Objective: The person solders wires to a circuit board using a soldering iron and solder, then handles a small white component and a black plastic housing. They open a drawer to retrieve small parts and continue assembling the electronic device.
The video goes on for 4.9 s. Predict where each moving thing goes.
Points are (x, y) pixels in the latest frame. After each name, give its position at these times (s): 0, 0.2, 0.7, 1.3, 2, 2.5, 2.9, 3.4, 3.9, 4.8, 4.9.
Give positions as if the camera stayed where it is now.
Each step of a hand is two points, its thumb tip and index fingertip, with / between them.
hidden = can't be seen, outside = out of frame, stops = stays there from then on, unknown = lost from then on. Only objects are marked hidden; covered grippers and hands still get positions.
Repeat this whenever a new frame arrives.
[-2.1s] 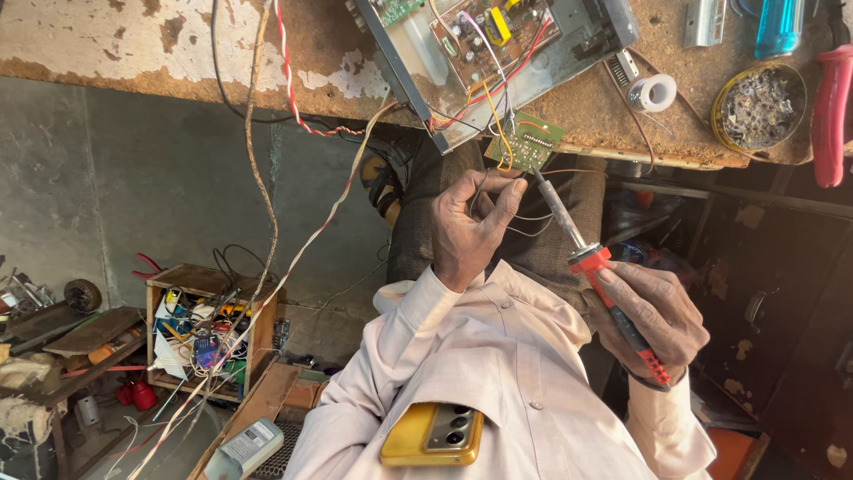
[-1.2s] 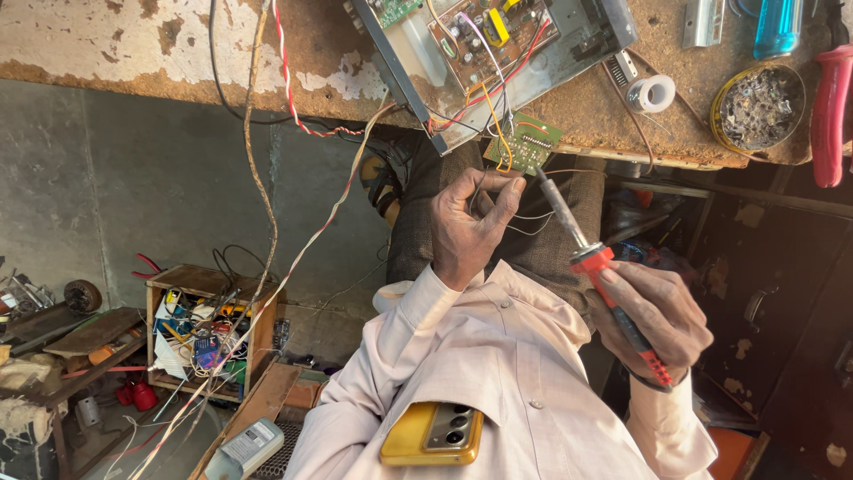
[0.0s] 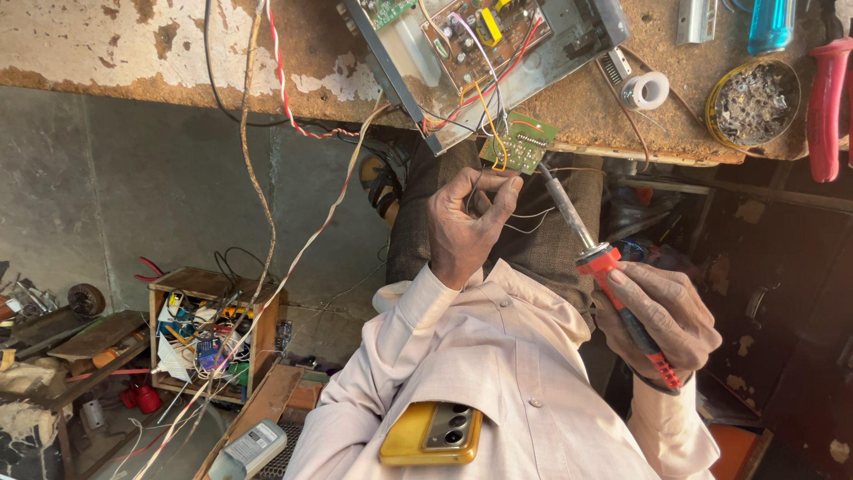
red and black soldering iron: (602, 267) (610, 266) (622, 270) (626, 270) (633, 272) (636, 272) (646, 271) (700, 259) (786, 303) (795, 318) (793, 319)
thin piece of silver solder wire: (530, 216) (530, 216) (532, 217) (535, 217) (535, 219) (535, 217) (534, 213) (482, 216) (689, 195) hidden hidden
left hand: (516, 186)/(509, 186) (517, 186)/(510, 186) (519, 187)/(512, 184) (524, 187)/(515, 186) (523, 189)/(516, 189) (523, 187)/(516, 184) (521, 189)/(509, 180) (466, 249)/(457, 233) (647, 207)/(666, 182) (707, 129)/(712, 114) (706, 122)/(710, 106)
right hand: (595, 290)/(616, 275) (603, 289)/(626, 275) (614, 290)/(638, 277) (621, 290)/(644, 277) (628, 293)/(654, 279) (630, 292)/(656, 279) (639, 290)/(668, 277) (689, 281)/(723, 271) (769, 323)/(803, 320) (775, 336)/(809, 334) (774, 336)/(806, 336)

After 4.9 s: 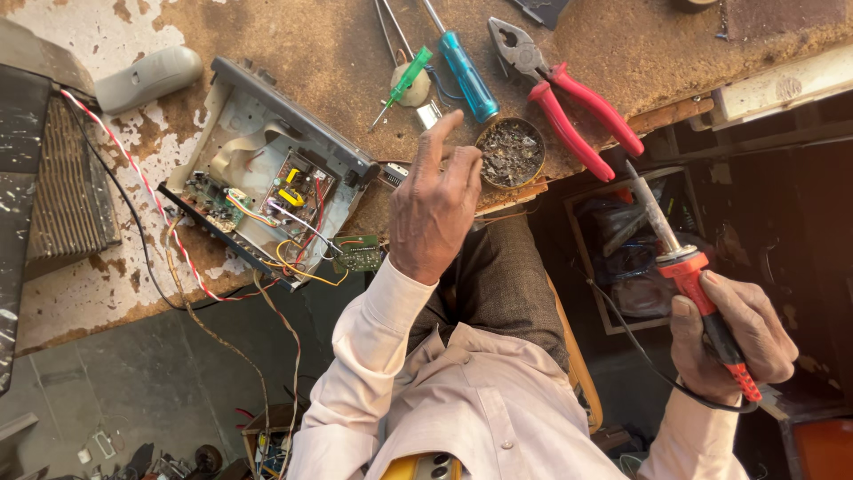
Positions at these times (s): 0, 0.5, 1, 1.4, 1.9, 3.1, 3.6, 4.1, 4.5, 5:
red and black soldering iron: (685, 268) (681, 271) (678, 268) (674, 271) (668, 318) (468, 114) (354, 155) (295, 193) (269, 207) (271, 207)
left hand: (482, 162)/(473, 153) (478, 163)/(471, 152) (477, 156)/(473, 144) (477, 160)/(474, 147) (488, 201)/(494, 185) (196, 210)/(182, 204) (189, 203)/(189, 200) (219, 201)/(212, 218) (224, 202)/(220, 215) (227, 201)/(218, 215)
right hand: (675, 291)/(706, 279) (674, 295)/(703, 281) (671, 292)/(700, 279) (666, 295)/(696, 282) (662, 348)/(689, 330) (482, 146)/(481, 106) (370, 174)/(362, 137) (319, 198)/(304, 161) (291, 214)/(279, 180) (291, 215)/(280, 182)

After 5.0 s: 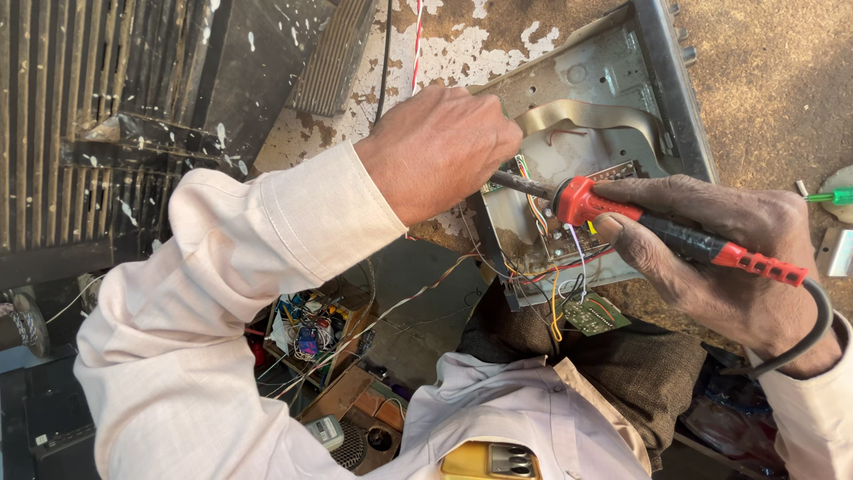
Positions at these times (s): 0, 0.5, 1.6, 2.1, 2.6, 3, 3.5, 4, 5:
red and black soldering iron: (580, 201) (579, 203) (580, 205) (585, 208) (682, 258) outside outside outside hidden
left hand: (497, 148)/(477, 154) (500, 147)/(480, 153) (496, 145)/(475, 154) (498, 150)/(474, 164) (469, 163)/(455, 171) (470, 169)/(498, 151) (483, 143)/(484, 135) (474, 174)/(473, 162) (467, 170)/(465, 174)
right hand: (600, 226)/(608, 185) (602, 231)/(608, 185) (605, 235)/(612, 196) (617, 233)/(616, 192) (738, 278)/(733, 246) outside outside outside unknown

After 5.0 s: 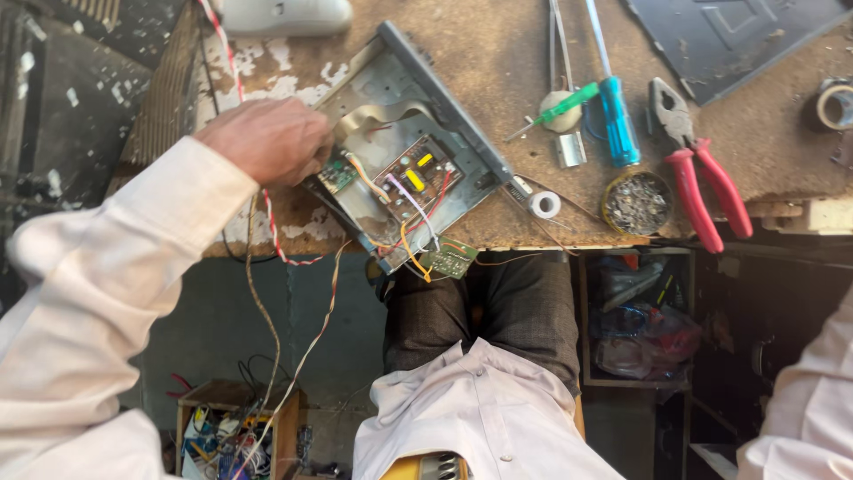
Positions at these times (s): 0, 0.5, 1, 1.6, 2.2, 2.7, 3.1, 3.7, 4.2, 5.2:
thin brown wire: (513, 259) (513, 259) (513, 259) (513, 259) (513, 259) (513, 259) (513, 259) (526, 267) (495, 312) (502, 293)
left hand: (309, 156)/(311, 161) (321, 150)/(321, 148) (303, 180)/(287, 160) (442, 353)/(439, 356) (437, 336)/(434, 339) (429, 330)/(426, 333) (430, 314)/(427, 317) (476, 277)/(472, 283) (473, 313)/(471, 310) (438, 270)/(436, 253)

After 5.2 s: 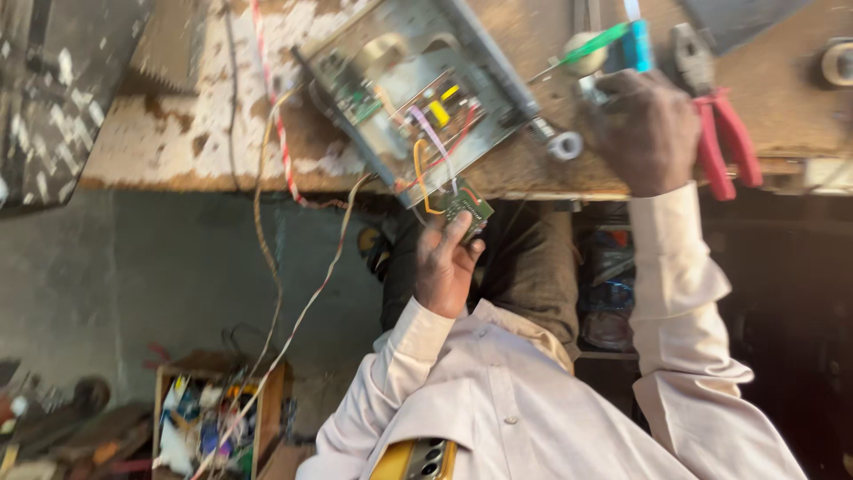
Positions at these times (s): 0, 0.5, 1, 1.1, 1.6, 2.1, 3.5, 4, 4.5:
small green circuit board: (468, 212) (462, 205) (466, 202) (465, 202) (459, 201) (467, 201) (463, 214) (477, 212) (476, 228)
small silver metal heat sink: (593, 91) (558, 158) (481, 198) (480, 196) (473, 197) (485, 195) (488, 214) (501, 215) (505, 234)
thin brown wire: (551, 233) (570, 216) stops
left hand: (463, 216)/(460, 200) (457, 210)/(463, 195) (468, 210)/(469, 197) (467, 209)/(471, 199) (465, 209)/(467, 197) (473, 208)/(478, 193) (463, 223)/(471, 202) (478, 222)/(485, 203) (482, 238)/(490, 226)
right hand: (584, 103)/(603, 87) (573, 187)/(582, 160) (499, 223)/(498, 200) (498, 223)/(498, 200) (491, 222)/(490, 200) (498, 224)/(499, 189) (574, 172)/(587, 128) unknown

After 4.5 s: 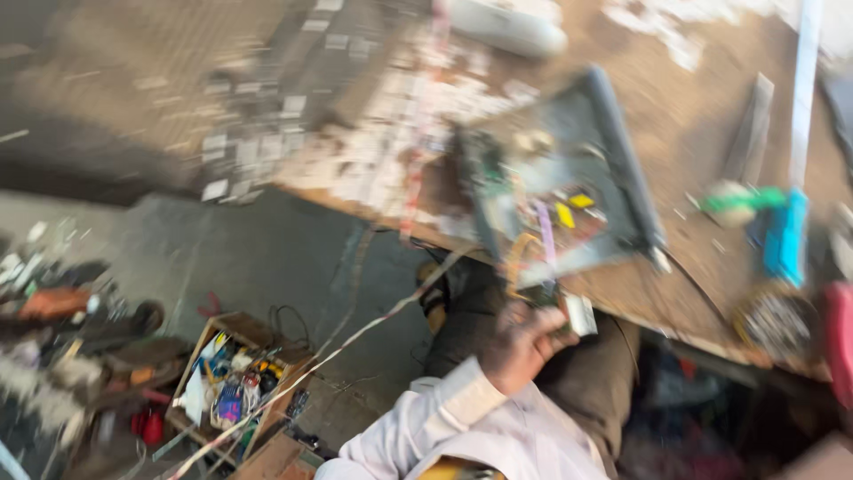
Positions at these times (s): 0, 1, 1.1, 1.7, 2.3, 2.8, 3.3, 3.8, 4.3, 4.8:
small green circuit board: (546, 301) (523, 288) (522, 283) (521, 292) (519, 288) (530, 282) (529, 293) (497, 299) (459, 291) (484, 287)
small silver metal heat sink: (580, 315) (540, 292) (538, 289) (537, 297) (537, 292) (549, 286) (545, 297) (511, 307) (472, 297) (498, 291)
round tin of solder scraps: hidden (736, 291) (739, 286) (772, 316) outside stops
long blue-handled screwdriver: (788, 237) (788, 237) (788, 237) (788, 237) (788, 237) (838, 218) outside outside outside outside
left hand: (552, 312)/(562, 303) (525, 290)/(531, 257) (523, 289)/(527, 256) (521, 296)/(529, 266) (519, 293)/(526, 258) (527, 285)/(535, 256) (529, 295)/(540, 267) (499, 302)/(512, 270) (470, 301)/(480, 260) (489, 294)/(489, 247)
right hand: (747, 280)/(800, 254) (721, 320)/(799, 274) (733, 317)/(796, 280) (741, 335)/(834, 282) outside (817, 248)/outside outside outside outside outside

